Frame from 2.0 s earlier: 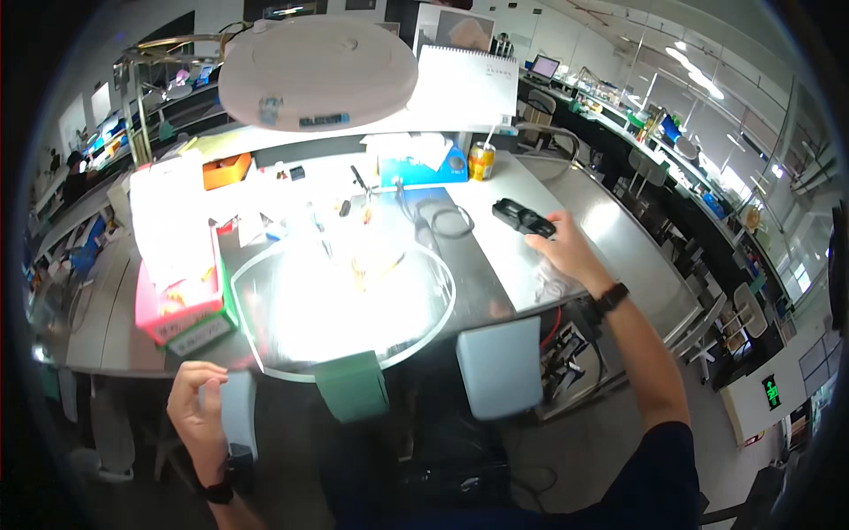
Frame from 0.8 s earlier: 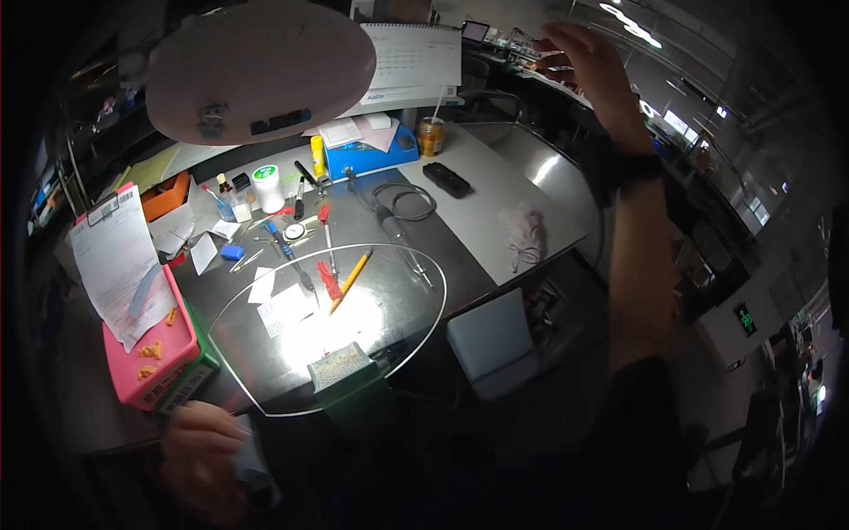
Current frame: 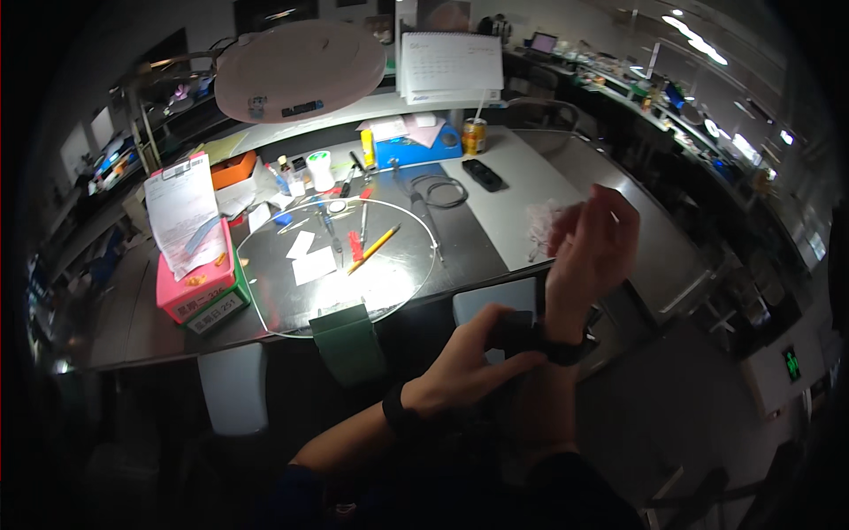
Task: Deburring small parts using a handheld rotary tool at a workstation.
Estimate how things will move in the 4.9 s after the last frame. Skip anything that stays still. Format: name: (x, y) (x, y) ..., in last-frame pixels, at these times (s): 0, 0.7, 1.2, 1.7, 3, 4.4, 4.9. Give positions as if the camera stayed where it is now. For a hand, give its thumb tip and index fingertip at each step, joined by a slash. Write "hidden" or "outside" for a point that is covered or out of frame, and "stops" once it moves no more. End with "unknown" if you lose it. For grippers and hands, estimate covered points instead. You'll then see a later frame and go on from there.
yellow dental model: (193, 279) (193, 279) (193, 279) (193, 279) (209, 286) (214, 288) (172, 264)
yellow dental model: (187, 288) (187, 288) (187, 288) (187, 288) (187, 288) (195, 285) (153, 269)
left hand: (531, 360)/(531, 322) (393, 260)/(372, 251) (224, 307)/(239, 316) (202, 303)/(183, 283) (201, 291)/(205, 286) (196, 301)/(197, 298) (170, 296)/(165, 285)
right hand: (596, 201)/(602, 187) (405, 429)/(392, 391) (349, 432)/(331, 392) (440, 206)/(429, 216) (393, 267)/(396, 272) (392, 268)/(394, 273) (403, 156)/(412, 159)

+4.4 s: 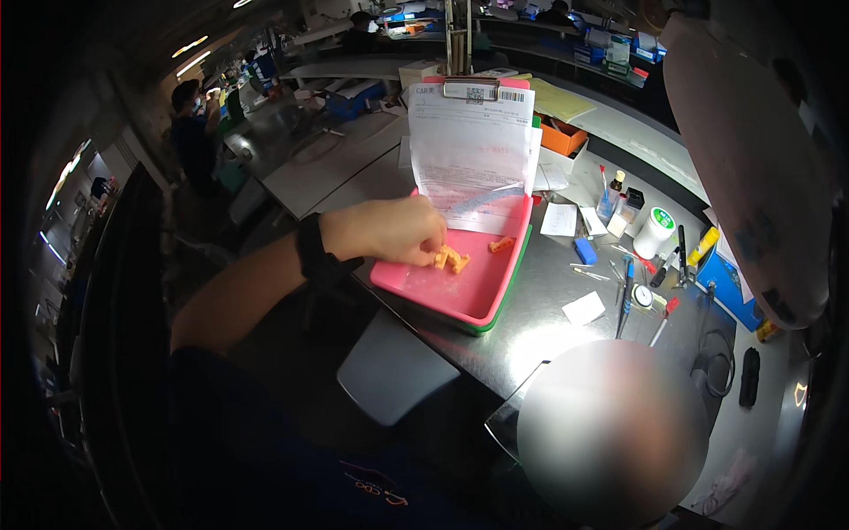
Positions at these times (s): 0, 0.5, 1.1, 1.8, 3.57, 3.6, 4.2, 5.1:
yellow dental model: (458, 261) (427, 218) (357, 226) (431, 325) (588, 361) stops
yellow dental model: (440, 258) (399, 227) (345, 253) (408, 342) (570, 378) stops
tiny yellowish tooth piece: hidden hidden hidden hidden (610, 398) (608, 398) (699, 367) (721, 388)
left hand: (426, 258)/(430, 252) (399, 249)/(401, 232) (361, 258)/(366, 247) (411, 353)/(417, 335) (566, 383)/(576, 369) (567, 384)/(579, 369) (426, 443)/(436, 443) outside/(643, 515)
right hand: (630, 415)/(627, 419) (749, 379)/(749, 385) (469, 236)/(484, 238) (486, 212)/(492, 207) (608, 407)/(611, 401) (607, 407)/(609, 402) (701, 373)/(700, 363) (779, 433)/(779, 432)

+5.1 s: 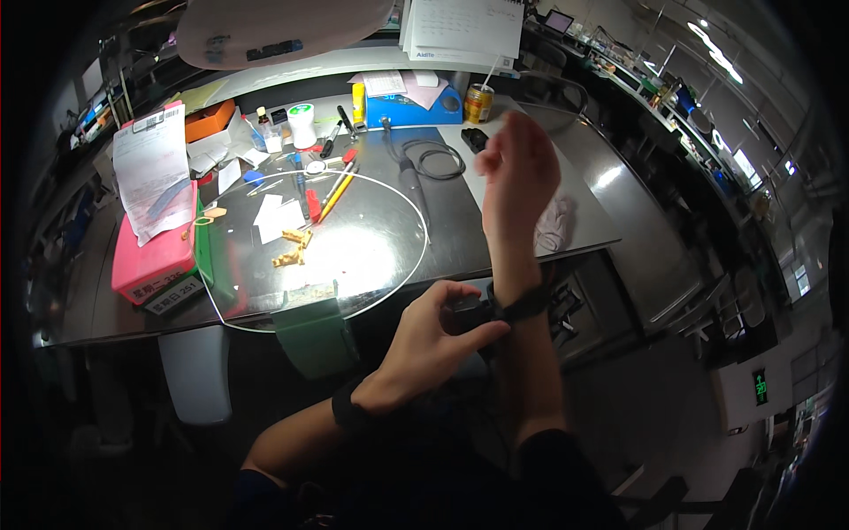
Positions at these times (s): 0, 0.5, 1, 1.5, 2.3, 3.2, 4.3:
tiny yellowish tooth piece: (407, 153) (423, 147) (459, 133) hidden hidden hidden hidden
left hand: (497, 327)/(475, 294) (488, 316)/(470, 286) (472, 347)/(459, 294) (134, 251)/(154, 247) (132, 249)/(145, 249) (182, 239)/(194, 254) (362, 253)/(366, 246)
right hand: (509, 124)/(508, 124) (430, 149)/(438, 147) (467, 136)/(459, 137) (472, 185)/(460, 196) (245, 411)/(271, 412) (431, 145)/(417, 182) (285, 113)/(280, 134)

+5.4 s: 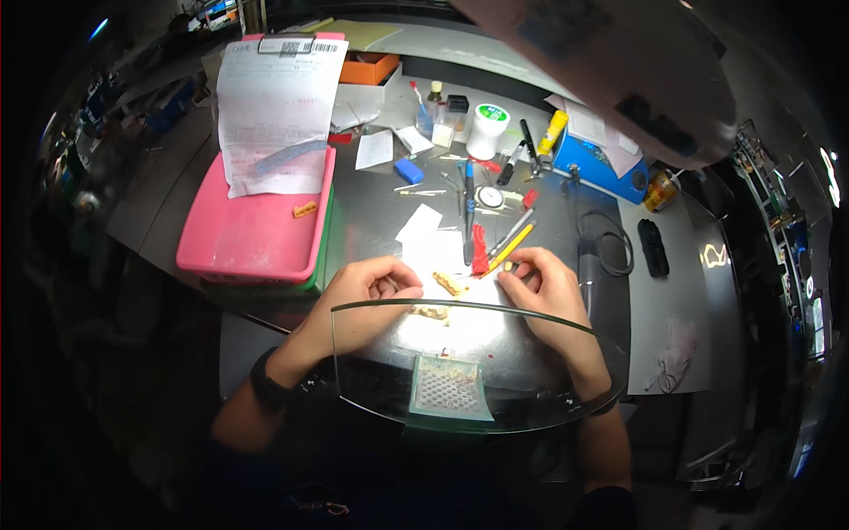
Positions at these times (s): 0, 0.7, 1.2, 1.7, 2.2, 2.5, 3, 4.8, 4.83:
tiny yellowish tooth piece: (507, 265) (521, 304) (498, 300) hidden hidden hidden hidden (494, 324) (496, 324)
left hand: (418, 293)/(414, 287) (448, 313)/(450, 301) (410, 291)/(416, 270) (409, 231)/(425, 213) (419, 215)/(431, 204) (424, 239)/(430, 220) (422, 245)/(423, 226) (481, 337)/(488, 321) (481, 338)/(488, 322)
right hand: (507, 275)/(514, 261) (533, 299)/(517, 293) (509, 300)/(494, 298) (671, 328)/(656, 348) (350, 468)/(365, 452) (314, 402)/(327, 409) (358, 467)/(376, 458) (514, 325)/(502, 315) (513, 328)/(501, 317)

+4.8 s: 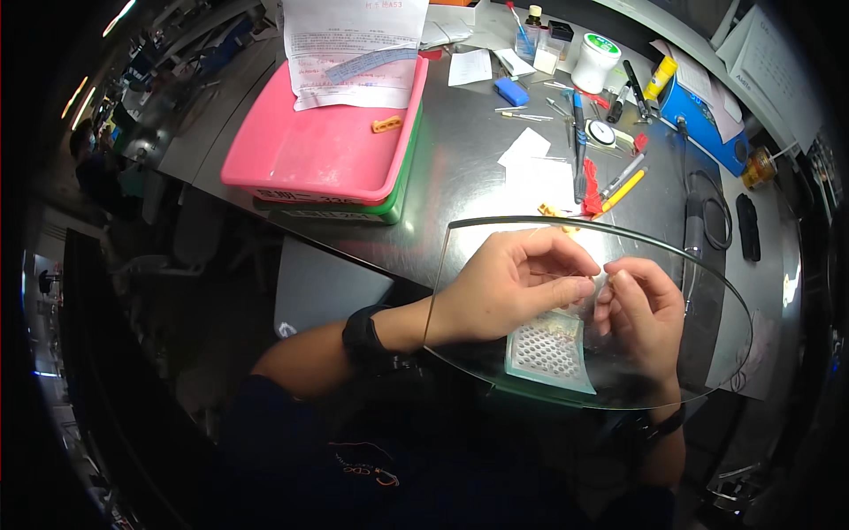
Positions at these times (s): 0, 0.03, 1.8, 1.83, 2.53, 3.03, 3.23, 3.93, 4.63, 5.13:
tiny yellowish tooth piece: (598, 277) (601, 278) (578, 299) (578, 297) (583, 290) (586, 292) (586, 294) (584, 293) (580, 310) (584, 306)
left hand: (586, 289)/(595, 273) (586, 290)/(594, 273) (568, 300)/(572, 285) (568, 300)/(572, 285) (560, 311)/(569, 286) (560, 311)/(573, 287) (565, 310)/(573, 287) (556, 309)/(570, 289) (557, 305)/(567, 290) (560, 314)/(575, 296)
right hand: (618, 282)/(606, 268) (616, 285)/(604, 270) (580, 318)/(586, 295) (581, 318)/(587, 296) (580, 312)/(587, 291) (583, 306)/(592, 287) (583, 306)/(593, 287) (582, 308)/(593, 287) (574, 319)/(592, 292) (576, 321)/(594, 297)

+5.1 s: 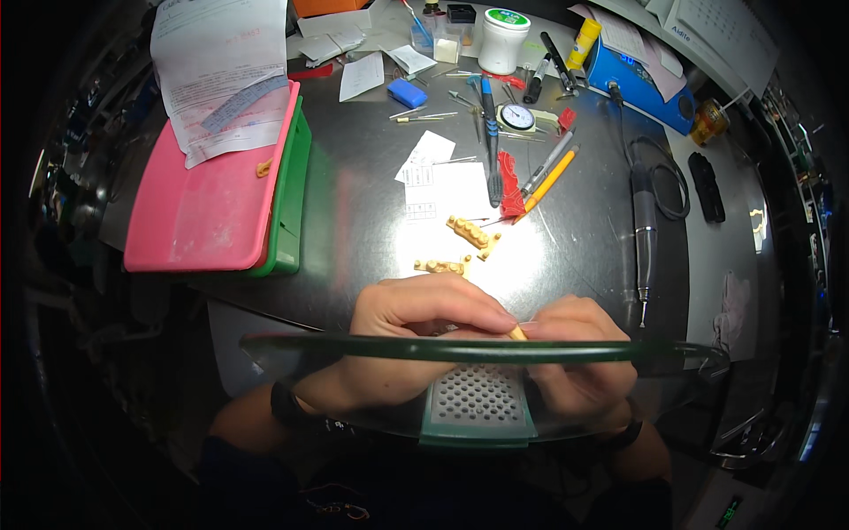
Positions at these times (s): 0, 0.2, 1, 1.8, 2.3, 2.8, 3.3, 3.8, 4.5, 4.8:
tiny yellowish tooth piece: (517, 334) (517, 335) (517, 334) (517, 331) (513, 334) (512, 332) (511, 333) (517, 307) (536, 284) (536, 284)
grey handheld rotary tool: (645, 232) (645, 232) (645, 232) (645, 232) (645, 232) (645, 232) (645, 232) (645, 232) (643, 218) (650, 199)
left hand: (491, 348)/(505, 324) (493, 347)/(506, 326) (497, 347)/(508, 328) (492, 347)/(506, 325) (491, 345)/(505, 327) (493, 346)/(507, 328) (488, 336)/(503, 301) (486, 303)/(489, 273) (293, 307)/(312, 281) (317, 283)/(320, 228)
right hand: (512, 351)/(526, 325) (512, 350)/(524, 326) (516, 346)/(525, 321) (513, 345)/(525, 319) (510, 349)/(522, 324) (513, 350)/(520, 326) (515, 345)/(517, 321) (522, 307)/(524, 288) (642, 219)/(666, 218) (651, 194)/(647, 190)

